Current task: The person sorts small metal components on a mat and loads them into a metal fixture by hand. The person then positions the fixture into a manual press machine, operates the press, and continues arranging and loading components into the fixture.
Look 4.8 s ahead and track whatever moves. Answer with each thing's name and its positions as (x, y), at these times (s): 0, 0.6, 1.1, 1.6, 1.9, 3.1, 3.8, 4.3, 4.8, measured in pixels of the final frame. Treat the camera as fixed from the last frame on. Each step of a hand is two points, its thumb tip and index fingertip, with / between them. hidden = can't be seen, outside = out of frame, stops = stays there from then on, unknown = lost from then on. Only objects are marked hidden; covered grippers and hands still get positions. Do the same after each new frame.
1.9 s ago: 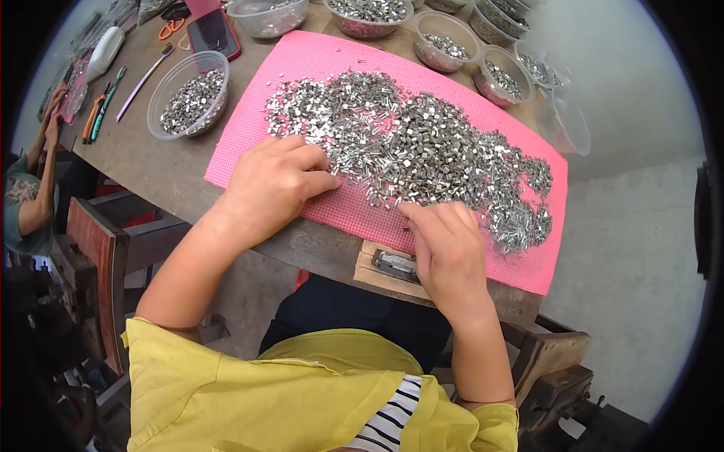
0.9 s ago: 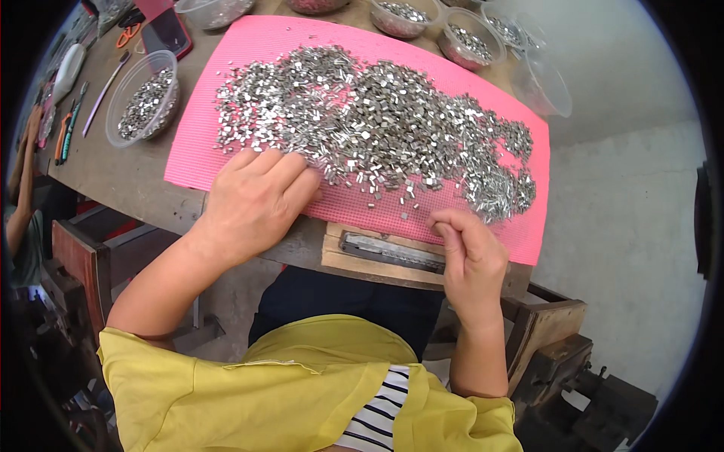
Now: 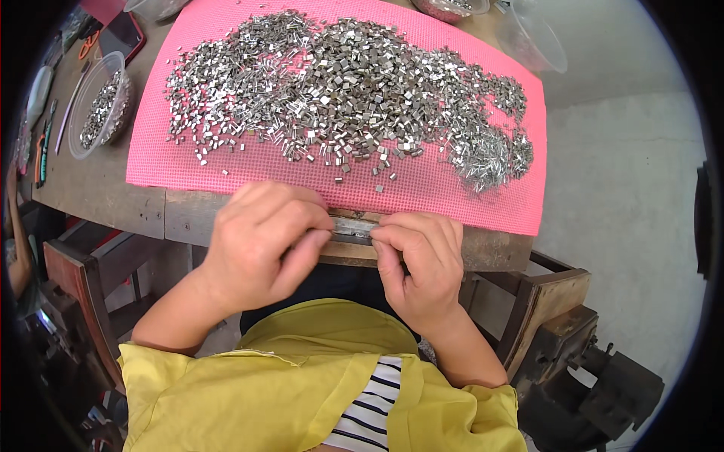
left hand: (316, 231)/(318, 225) (339, 238)/(349, 230) (339, 242)/(345, 233) (316, 199)/(316, 184) (254, 153)/(251, 141) (266, 198)/(261, 190) (305, 214)/(307, 208) (358, 238)/(360, 234) (350, 244)/(365, 232)
right hand: (376, 244)/(380, 233) (391, 242)/(406, 195) (408, 232)/(421, 188) (415, 225)/(428, 188) (349, 193)/(348, 183) (394, 247)/(397, 241) (391, 244)/(393, 237) (384, 248)/(387, 228) (403, 240)/(410, 210)

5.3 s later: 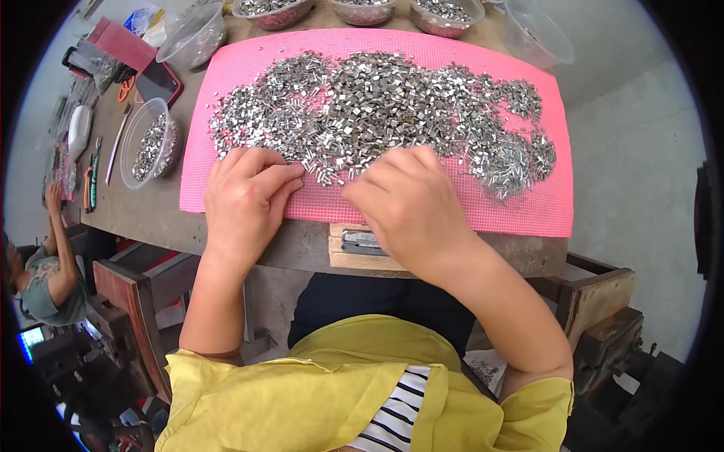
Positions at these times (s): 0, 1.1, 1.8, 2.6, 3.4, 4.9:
left hand: (294, 180)/(295, 172) (396, 252)/(399, 247) (400, 252)/(405, 243) (310, 179)/(307, 174) (336, 209)/(339, 202) (412, 252)/(418, 245)
right hand: (364, 205)/(354, 194) (441, 258)/(442, 252) (426, 256)/(429, 246) (494, 229)/(499, 203) (479, 194)/(478, 191) (450, 254)/(456, 246)

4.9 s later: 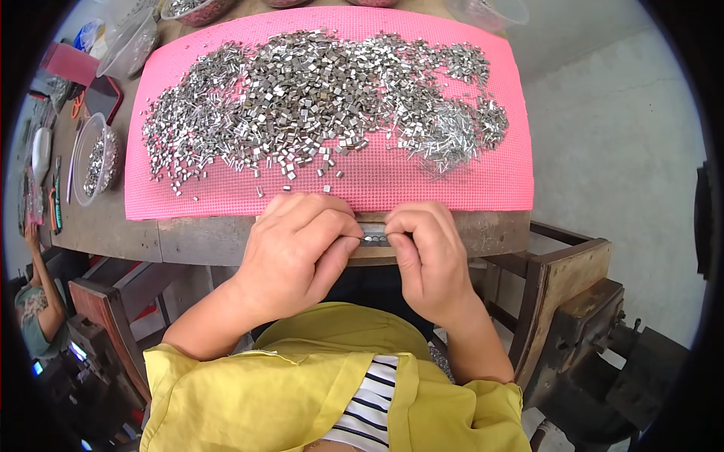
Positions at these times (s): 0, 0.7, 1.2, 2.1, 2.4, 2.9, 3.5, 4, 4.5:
left hand: (346, 239)/(349, 231) (345, 238)/(348, 232) (346, 214)/(356, 198) (372, 155)/(377, 148) (369, 171)/(369, 162) (371, 168)/(371, 161) (346, 242)/(351, 234) (346, 240)/(351, 236) (348, 243)/(357, 231)
right hand: (390, 238)/(393, 229) (377, 243)/(380, 230) (434, 218)/(440, 201) (455, 187)/(452, 178) (450, 182)/(452, 181) (385, 241)/(389, 237) (388, 236)/(392, 231) (377, 245)/(382, 232) (383, 248)/(380, 235)

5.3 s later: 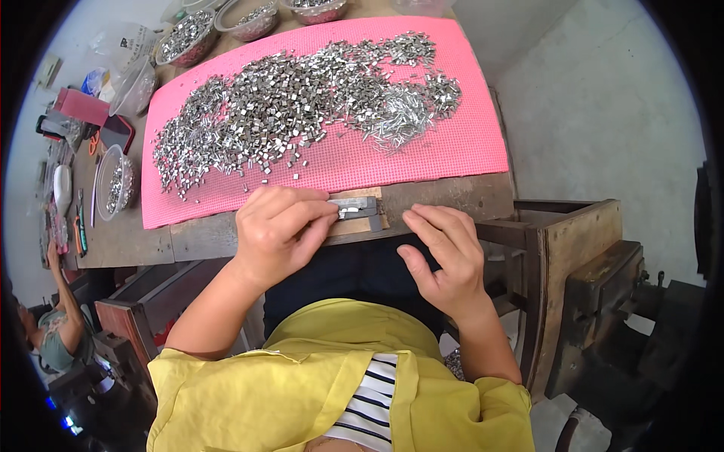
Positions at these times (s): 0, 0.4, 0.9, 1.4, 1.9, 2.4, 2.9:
long dark steel fixture base: (343, 211) (343, 211) (326, 214) (404, 302) (568, 322) (589, 309) (592, 307)
flat steel fixture cover bar: (342, 203) (342, 203) (325, 206) (406, 295) (574, 319) (593, 309) (596, 308)
left hand: (323, 216)/(327, 210) (322, 213)/(322, 209) (318, 222)/(317, 189) (368, 292)/(394, 279) (518, 337)/(559, 323) (548, 320)/(570, 302) (552, 317)/(568, 309)
right hand: (400, 250)/(405, 215) (407, 252)/(410, 228) (407, 252)/(410, 230) (407, 299)/(395, 266) (543, 336)/(542, 313) (558, 350)/(582, 336) unknown

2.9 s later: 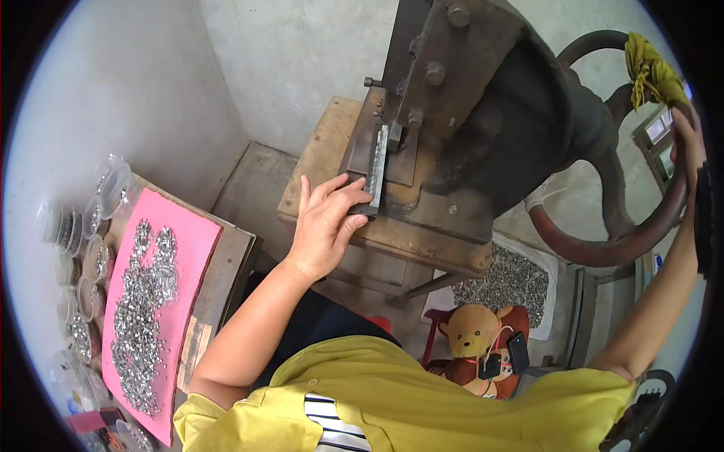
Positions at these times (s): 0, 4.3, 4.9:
long dark steel fixture base: (374, 172) (237, 247) (195, 352)
flat steel fixture cover bar: (380, 165) (226, 233) (188, 346)
large press handwheel with yellow rag: (605, 145) (588, 194) (604, 152)
left hand: (364, 220)/(366, 200) (188, 282)/(180, 244) (180, 394)/(164, 358)
right hand: (691, 148)/(690, 151) (508, 240)/(519, 201) outside

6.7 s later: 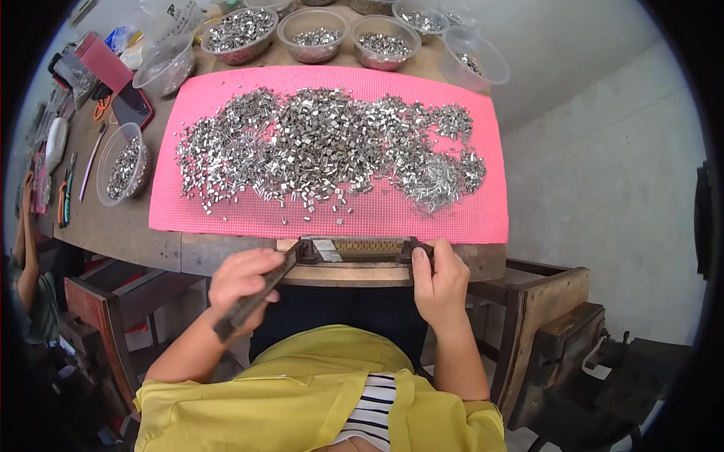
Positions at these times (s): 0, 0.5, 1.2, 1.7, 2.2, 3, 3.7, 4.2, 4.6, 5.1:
flat steel fixture cover bar: (258, 294) (245, 245) (245, 245) (245, 245) (245, 245) (245, 245) (245, 245) (245, 245) (245, 245) hidden
silver linked metal band: (364, 245) (364, 245) (372, 245) (380, 244) (469, 61) hidden hidden hidden hidden hidden
left hand: (277, 286)/(254, 275) (222, 254)/(206, 238) (332, 258)/(355, 237) (329, 253)/(346, 233) (329, 261)/(347, 247) (314, 221)/(325, 198) (365, 98)/(352, 93) (349, 95)/(346, 90) (355, 97)/(355, 91) (357, 223)/(368, 216)
right hand: (418, 251)/(422, 253) (423, 257)/(442, 261) (387, 260)/(389, 240) (401, 246)/(407, 238) (487, 67)/(504, 63) (469, 146)/(471, 147) (474, 149)/(480, 150) (482, 143)/(482, 140) (490, 136)/(489, 134) (488, 180)/(487, 174)

